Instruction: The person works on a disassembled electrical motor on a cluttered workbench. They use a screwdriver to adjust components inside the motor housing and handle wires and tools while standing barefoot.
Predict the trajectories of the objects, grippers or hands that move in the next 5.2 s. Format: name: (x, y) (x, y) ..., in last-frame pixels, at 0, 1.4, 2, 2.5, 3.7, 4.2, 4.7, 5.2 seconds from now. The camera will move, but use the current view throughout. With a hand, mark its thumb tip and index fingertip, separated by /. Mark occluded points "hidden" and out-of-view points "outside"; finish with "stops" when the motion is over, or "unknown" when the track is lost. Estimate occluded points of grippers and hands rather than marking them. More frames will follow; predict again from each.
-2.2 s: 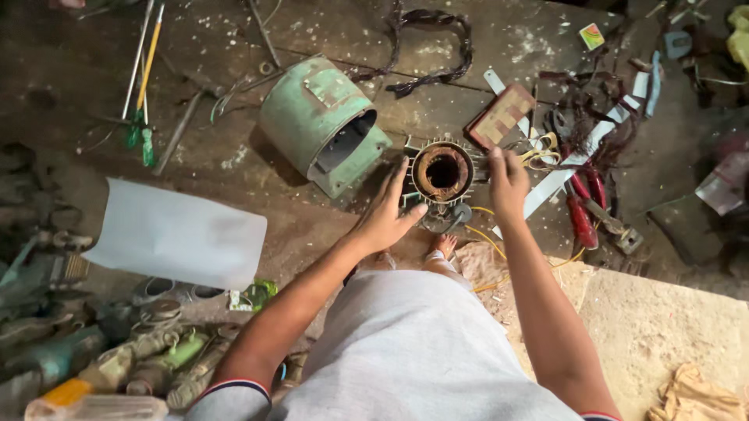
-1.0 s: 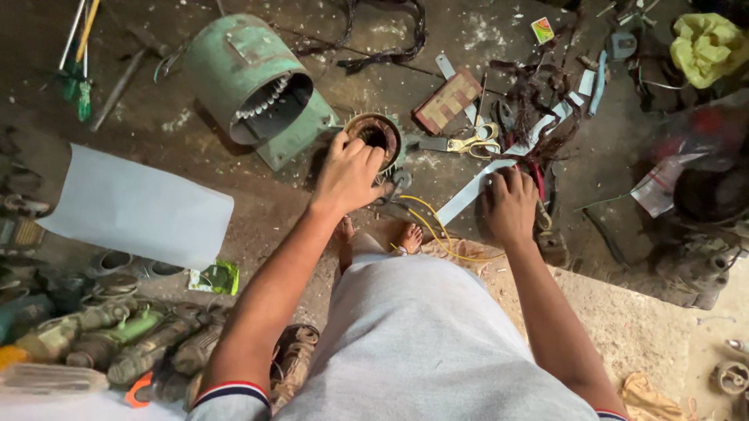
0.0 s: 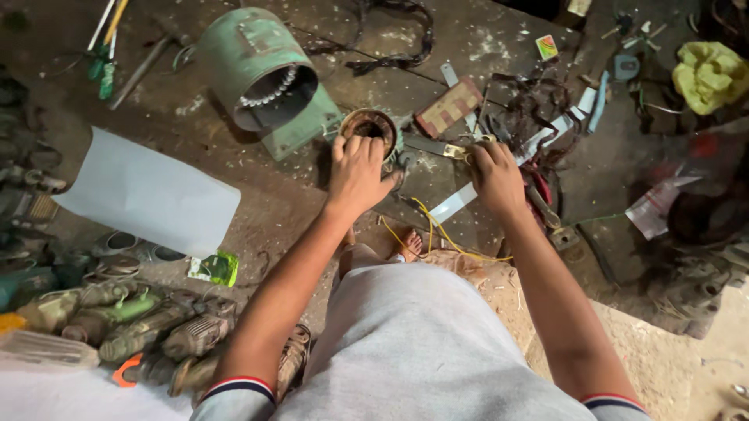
teal finned motor with yellow wires: (370, 138) (354, 133) (378, 141) (385, 144) (369, 151) (369, 151) (369, 151) (377, 158)
long yellow-shaft screwdriver: (109, 35) (109, 35) (109, 35) (109, 35) (109, 35) (108, 9) outside (546, 223)
left hand: (403, 175)/(380, 146) outside (372, 168)/(383, 132) (391, 177)/(386, 152) (115, 60)/(99, 55) (127, 79)/(94, 52) (44, 80)/(48, 84) (404, 160)/(401, 147)
right hand: (473, 163)/(471, 147) (507, 147)/(516, 129) (508, 154)/(518, 138) (463, 191)/(465, 177) (480, 280)/(486, 274) (469, 273)/(474, 262) (440, 277)/(446, 264) (475, 231)/(481, 214)

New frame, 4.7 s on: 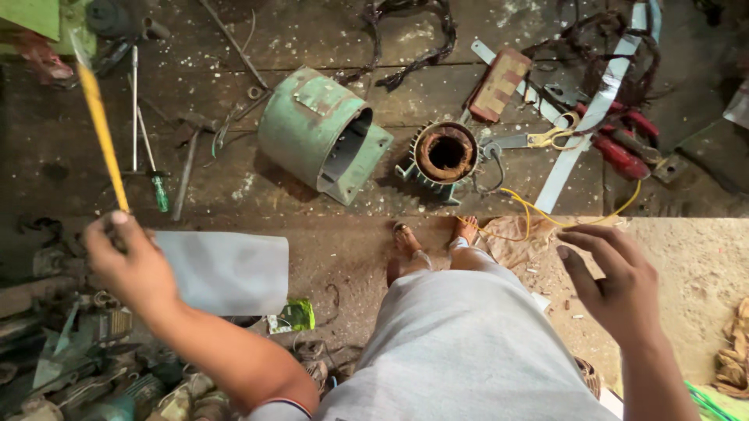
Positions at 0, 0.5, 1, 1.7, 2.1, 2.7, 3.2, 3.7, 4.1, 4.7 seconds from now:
teal finned motor with yellow wires: (442, 157) (450, 160) (446, 158) (445, 160) (444, 162) (437, 159) (443, 175) (463, 160) (428, 154) (424, 152)
long yellow-shaft screwdriver: (105, 140) (660, 157) (534, 203) (530, 203) (507, 202) (577, 193) (580, 184) (567, 169) (532, 130) (534, 120)
left hand: (115, 217)/(115, 218) (472, 150)/(464, 138) (452, 133)/(437, 116) (438, 96)/(436, 86) (435, 100)/(436, 86) (432, 102)/(403, 99) (445, 128)/(443, 114) (467, 139)/(447, 113) (426, 121)/(400, 120) (446, 186)/(418, 133)
right hand: (565, 250)/(565, 236) (583, 192)/(577, 172) (566, 255)/(557, 220) (539, 233)/(519, 187) (532, 256)/(516, 211) (589, 240)/(591, 212) (599, 222)/(602, 209) (616, 203)/(603, 177) (543, 175)/(547, 153) (539, 162)/(533, 152)

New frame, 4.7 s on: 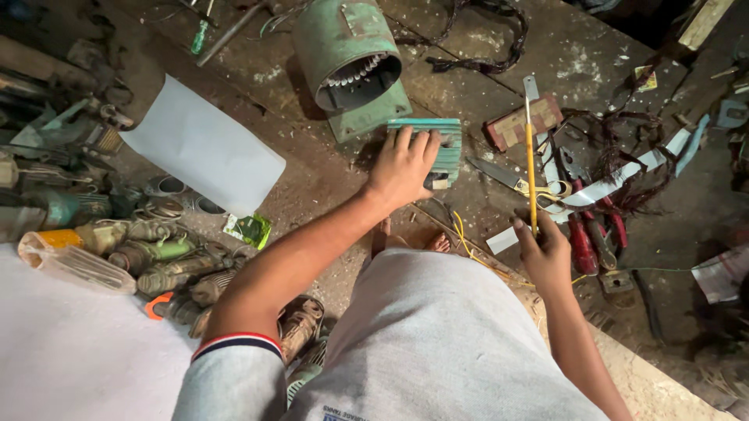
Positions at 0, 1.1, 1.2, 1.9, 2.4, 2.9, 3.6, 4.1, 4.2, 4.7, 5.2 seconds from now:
teal finned motor with yellow wires: (426, 150) (433, 145) (438, 144) (428, 135) (419, 144) (452, 135) (454, 145) (454, 147) stops
long yellow-shaft screwdriver: (531, 181) (477, 137) (479, 149) (620, 227) (620, 241) (562, 222) (520, 176) (511, 179) (509, 177) (507, 173) (493, 164)
left hand: (428, 194)/(432, 132) (471, 159)/(436, 122) (467, 161)/(431, 123) (368, 119)/(389, 122) (391, 184)/(411, 186) (445, 159)/(440, 153) (466, 164)/(479, 163) (471, 166)/(479, 165) (474, 168)/(480, 166) (475, 165)/(483, 170) (472, 160)/(481, 168)
right hand: (516, 223)/(518, 214) (452, 175)/(459, 164) (461, 187)/(468, 174) (631, 286)/(642, 273) (664, 301)/(698, 297) (696, 342)/(653, 286) (640, 235)/(596, 204) (610, 244)/(578, 210) (612, 240)/(583, 204) (585, 217)/(577, 191) (564, 186)/(550, 168)

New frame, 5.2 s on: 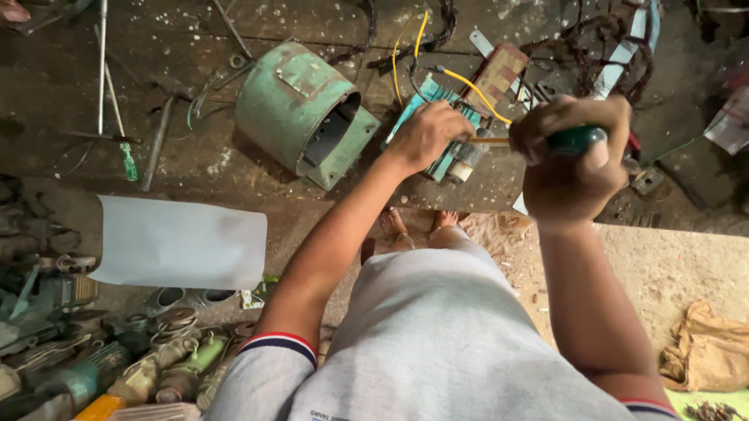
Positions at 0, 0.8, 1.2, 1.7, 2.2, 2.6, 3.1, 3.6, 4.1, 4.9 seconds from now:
long yellow-shaft screwdriver: (515, 141) (389, 157) (414, 151) hidden (525, 388) (548, 391) (594, 190) (609, 126) (560, 119) (548, 95)
left hand: (457, 128)/(468, 130) (464, 142)/(469, 127) (463, 134)/(463, 128) (466, 130)/(468, 120) (456, 129)/(459, 119) (458, 130)/(462, 119) (457, 130)/(459, 121) (451, 167)/(460, 154) (191, 141)/(166, 141) (135, 166)/(119, 165)
right hand: (606, 134)/(572, 118) (372, 184)/(364, 166) (406, 172)/(401, 155) outside/(673, 142) outside outside outside/(742, 336) (663, 130)/(664, 121) (592, 153)/(597, 143) (583, 132)/(591, 123)

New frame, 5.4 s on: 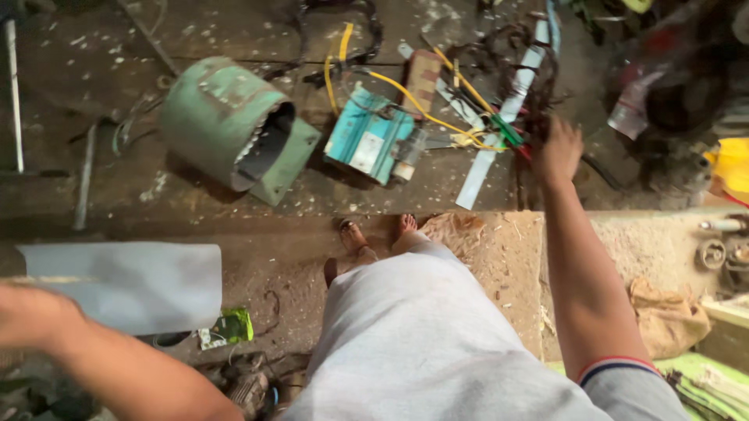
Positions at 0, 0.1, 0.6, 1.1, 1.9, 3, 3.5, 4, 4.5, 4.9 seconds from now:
green-handled steel screwdriver: (35, 281) (74, 244) hidden (457, 164) (430, 131) (380, 147) (393, 153) (478, 116) (474, 131) (470, 146)
red-handled pliers: (529, 131) (537, 130) (596, 138) (653, 94) (711, 186) (665, 225) (671, 225) (607, 172) (570, 183) (567, 177)
left hand: outside (15, 273)/(19, 263) (296, 216)/(291, 174) (409, 145)/(401, 145) (430, 123)/(415, 134) (397, 140)/(383, 152) (407, 159)/(387, 164) (522, 115)/(484, 124) (516, 133)/(493, 132) (511, 155)/(475, 152)
right hand: (535, 132)/(549, 119) (530, 130)/(540, 120) (555, 144)/(569, 136) (628, 134)/(616, 132) (691, 215)/(668, 121) (658, 227)/(662, 198) (644, 221)/(654, 163) (589, 178)/(581, 118) (575, 168)/(558, 116) (558, 182)/(539, 137)

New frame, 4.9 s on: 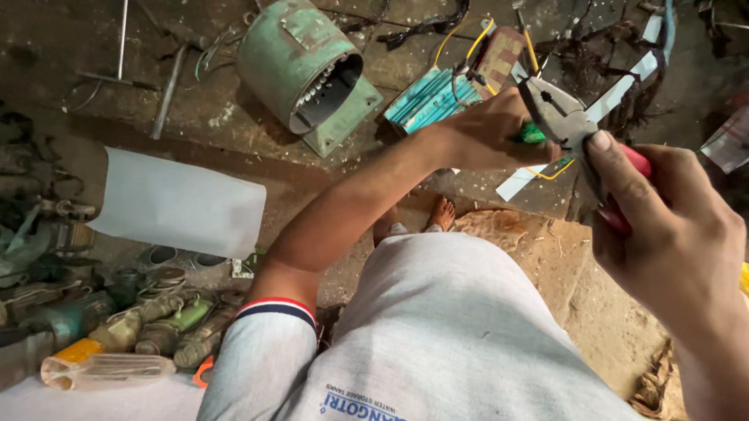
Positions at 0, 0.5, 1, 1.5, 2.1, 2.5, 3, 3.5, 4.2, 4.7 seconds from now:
green-handled steel screwdriver: (521, 134) (526, 146) (516, 151) (520, 161) (545, 164) (546, 173) (533, 141) (538, 136) (533, 158) (549, 159)
red-handled pliers: (589, 146) (619, 170) (603, 173) (599, 183) (693, 229) (701, 321) (714, 247) (698, 227) (612, 208) hidden
left hand: (567, 159)/(530, 150) (464, 143)/(476, 142) (461, 147)/(470, 144) (463, 149)/(471, 148) (466, 145)/(481, 143) (470, 152)/(481, 146) (461, 139)/(477, 133) (463, 139)/(476, 136) (469, 146)/(478, 138) (471, 147)/(482, 139)
right hand: (612, 199)/(603, 142) (641, 218)/(632, 168) (620, 232)/(620, 174) (622, 245)/(626, 189) (639, 256)/(651, 206) (621, 274)/(645, 226) (636, 287)/(678, 248) (646, 275)/(695, 233) (622, 276)/(647, 224) (634, 263)/(680, 211)

